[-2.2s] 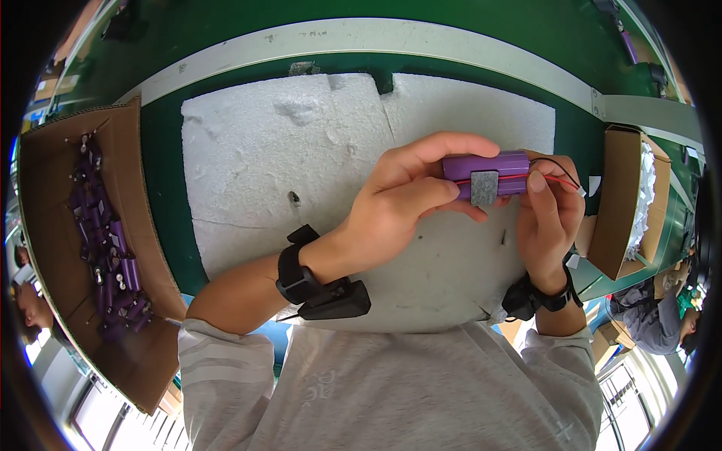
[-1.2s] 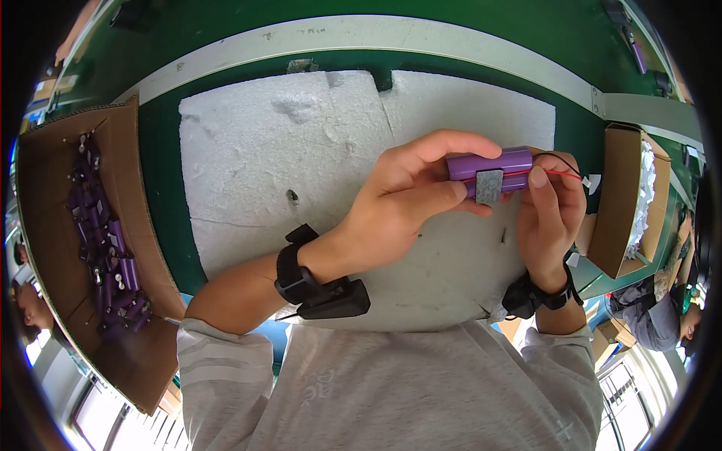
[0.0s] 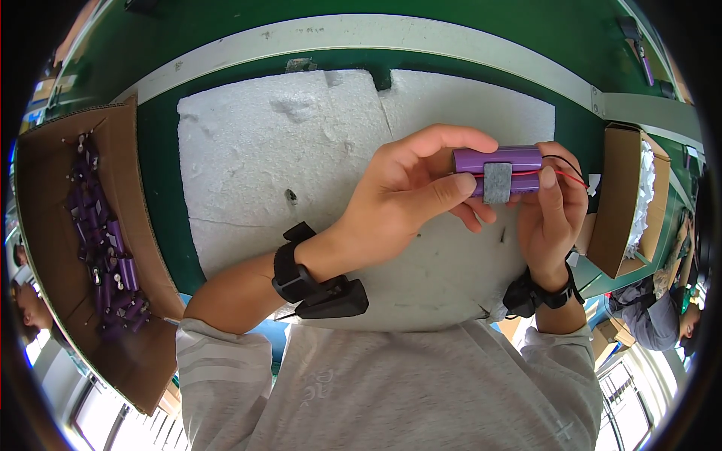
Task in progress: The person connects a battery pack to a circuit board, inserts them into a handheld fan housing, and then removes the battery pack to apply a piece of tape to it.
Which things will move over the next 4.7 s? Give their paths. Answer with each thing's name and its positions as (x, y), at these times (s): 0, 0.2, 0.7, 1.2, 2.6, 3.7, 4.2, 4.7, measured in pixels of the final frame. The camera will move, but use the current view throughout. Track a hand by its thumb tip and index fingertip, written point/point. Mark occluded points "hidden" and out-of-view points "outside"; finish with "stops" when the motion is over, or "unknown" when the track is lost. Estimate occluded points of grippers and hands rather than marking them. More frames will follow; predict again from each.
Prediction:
purple battery pack with wires and gray tape: (498, 170) (498, 171) (494, 168) (490, 172) (505, 186) (508, 192) (500, 180) (489, 167)
left hand: (472, 181)/(493, 145) (472, 179)/(492, 145) (467, 172)/(488, 138) (462, 168)/(486, 136) (482, 202)/(502, 156) (486, 204)/(508, 160) (476, 189)/(499, 152) (460, 174)/(491, 140)
right hand: (553, 174)/(539, 144) (551, 174)/(538, 143) (547, 177)/(538, 148) (543, 180)/(535, 157) (554, 173)/(547, 155) (552, 174)/(545, 160) (546, 176)/(539, 152) (522, 180)/(525, 144)

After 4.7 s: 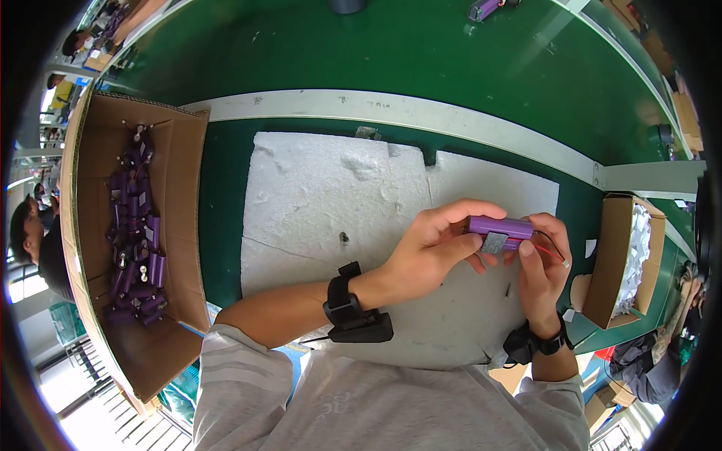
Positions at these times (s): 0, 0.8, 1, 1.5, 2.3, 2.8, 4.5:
right hand: (525, 244)/(531, 215) (528, 243)/(527, 217) (527, 245)/(526, 218) (535, 243)/(534, 217) (543, 241)/(539, 215) stops

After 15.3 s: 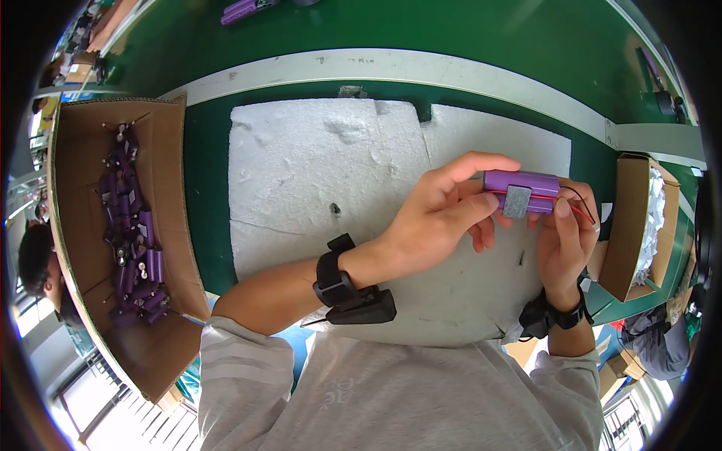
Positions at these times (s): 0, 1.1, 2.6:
purple battery pack with wires and gray tape: (520, 193) (515, 195) (499, 189)
left hand: (491, 201)/(514, 165) (488, 199)/(513, 169) (473, 200)/(496, 168)
right hand: (562, 205)/(555, 192) (558, 207)/(551, 196) (540, 203)/(533, 198)

